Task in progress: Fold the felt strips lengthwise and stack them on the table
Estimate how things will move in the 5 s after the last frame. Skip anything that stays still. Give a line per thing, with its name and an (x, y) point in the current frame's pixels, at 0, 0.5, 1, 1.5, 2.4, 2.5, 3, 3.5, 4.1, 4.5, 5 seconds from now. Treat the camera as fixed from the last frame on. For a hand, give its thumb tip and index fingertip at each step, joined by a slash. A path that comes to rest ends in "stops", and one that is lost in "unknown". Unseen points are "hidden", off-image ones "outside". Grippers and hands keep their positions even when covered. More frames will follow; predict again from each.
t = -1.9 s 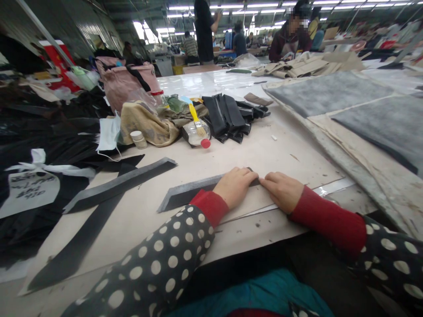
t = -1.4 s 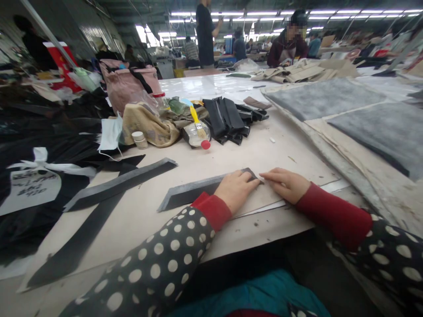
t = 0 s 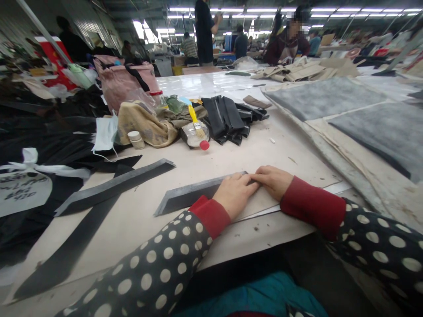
dark felt strip with grey edge: (200, 190) (200, 191) (198, 189) (197, 191) (196, 188) (232, 187) (230, 185) (224, 190) (216, 191) (208, 192) (204, 195)
left hand: (253, 191)/(260, 186) (252, 189)/(256, 186) (239, 179)/(236, 174) (237, 178)/(237, 175) (232, 180)/(241, 180) (228, 180)/(239, 178) (222, 179)/(229, 177) (220, 181)/(227, 179) (208, 185)/(216, 185) (201, 185)/(209, 180) (192, 189)/(202, 188)
right hand: (260, 182)/(247, 180) (254, 179)/(245, 179) (252, 177)/(247, 173) (248, 175)/(241, 173) (250, 181)/(243, 180) (247, 183)/(244, 181) (246, 179)/(232, 176) (229, 185)/(235, 183) (228, 185)/(221, 184) (217, 186)/(221, 183) (217, 188)/(207, 189)

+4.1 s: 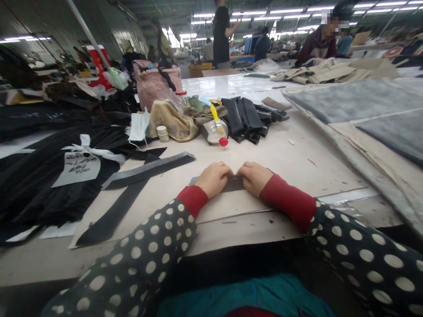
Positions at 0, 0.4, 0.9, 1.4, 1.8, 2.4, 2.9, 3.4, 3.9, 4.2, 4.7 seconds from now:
dark felt strip with grey edge: (233, 184) (225, 184) (221, 186) (219, 183) (238, 201) (255, 211) stops
left hand: (225, 177)/(233, 178) (219, 176)/(227, 173) (211, 179)/(219, 180) (206, 184)/(210, 167) (203, 177)/(203, 160) (223, 173)/(221, 155) (224, 173)/(221, 155) (224, 171)/(223, 154) (226, 174)/(224, 170) (228, 174)/(229, 176) (227, 171)/(219, 152)
right hand: (245, 179)/(237, 178) (234, 179)/(238, 177) (234, 181)/(224, 181) (231, 184)/(225, 178) (267, 228)/(251, 208) (230, 172)/(227, 158) (230, 167)/(227, 160) (232, 159)/(237, 167) (230, 162)/(233, 169) stops

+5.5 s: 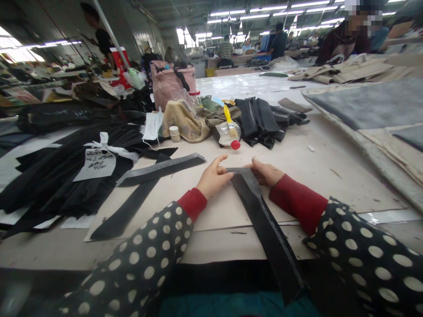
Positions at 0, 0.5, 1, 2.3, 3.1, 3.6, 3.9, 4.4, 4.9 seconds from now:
dark felt strip with grey edge: (266, 226) (266, 230) (266, 230) (267, 233) (270, 233) (248, 194) stops
left hand: (235, 174)/(228, 157) (230, 175)/(236, 174) (226, 175)/(234, 176) (240, 180)/(243, 180) (240, 183)/(238, 185) (226, 186)/(229, 184) (227, 191)/(229, 189) (228, 186)/(233, 183) (225, 188)/(231, 191)
right hand: (248, 160)/(241, 174) (245, 179)/(238, 175) (247, 179)/(238, 178) (254, 179)/(246, 180) (257, 197)/(256, 185) (249, 186)/(241, 186) (250, 187)/(240, 186) (248, 186)/(238, 184) (247, 188)/(241, 188)

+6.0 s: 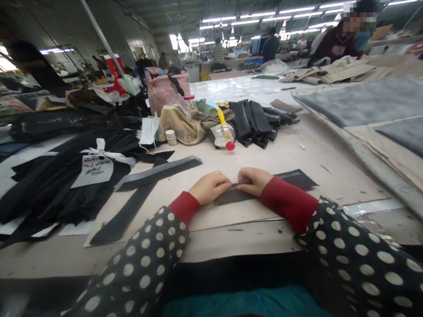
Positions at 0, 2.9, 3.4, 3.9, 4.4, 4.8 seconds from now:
wide dark felt strip with grey edge: hidden outside outside (260, 129) (224, 189) (234, 208)
dark felt strip with grey edge: (159, 173) (159, 173) (159, 173) (149, 175) (162, 170) (173, 170)

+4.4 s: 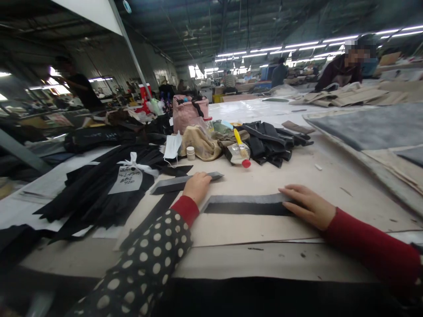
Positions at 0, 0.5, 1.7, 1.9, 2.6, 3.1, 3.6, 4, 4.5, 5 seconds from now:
wide dark felt strip with grey edge: (245, 204) (261, 221) (261, 221) (261, 221) (261, 221) (261, 221) hidden hidden hidden hidden
dark felt strip with grey edge: (183, 182) (191, 183) (147, 158) (219, 210) (260, 204) (251, 207) (252, 206) (252, 206) (254, 205) (261, 205)
left hand: (210, 181)/(212, 182) (217, 181)/(219, 181) (145, 163)/(153, 161) (215, 195)/(218, 188) (216, 202)/(219, 190) (212, 204)/(214, 192) (212, 204)/(215, 193) (212, 205)/(214, 196) (214, 204)/(215, 206) (219, 207)/(215, 209)
right hand: (288, 199)/(280, 187) (226, 194)/(223, 191) (205, 163)/(205, 179) unknown

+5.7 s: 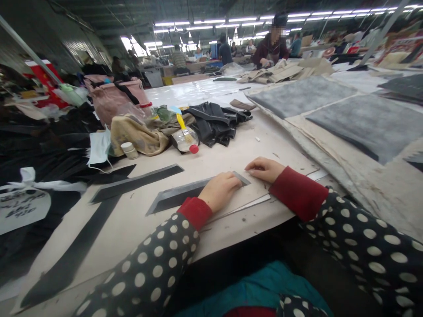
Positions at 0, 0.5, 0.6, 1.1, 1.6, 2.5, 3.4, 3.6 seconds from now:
dark felt strip with grey edge: (195, 190) (195, 190) (194, 191) (195, 191) (194, 192) (194, 192) (182, 194) (184, 193)
left hand: (238, 187)/(241, 189) (237, 188)/(243, 189) (237, 188)/(244, 189) (238, 188)/(245, 186) (237, 190)/(246, 186) (239, 189)/(244, 184) (216, 189)/(221, 189) (222, 189)/(228, 188)
right hand: (249, 174)/(244, 172) (248, 180)/(243, 177) (248, 180)/(243, 178) (248, 176)/(242, 177) (246, 177)/(244, 177) (249, 181)/(248, 182) stops

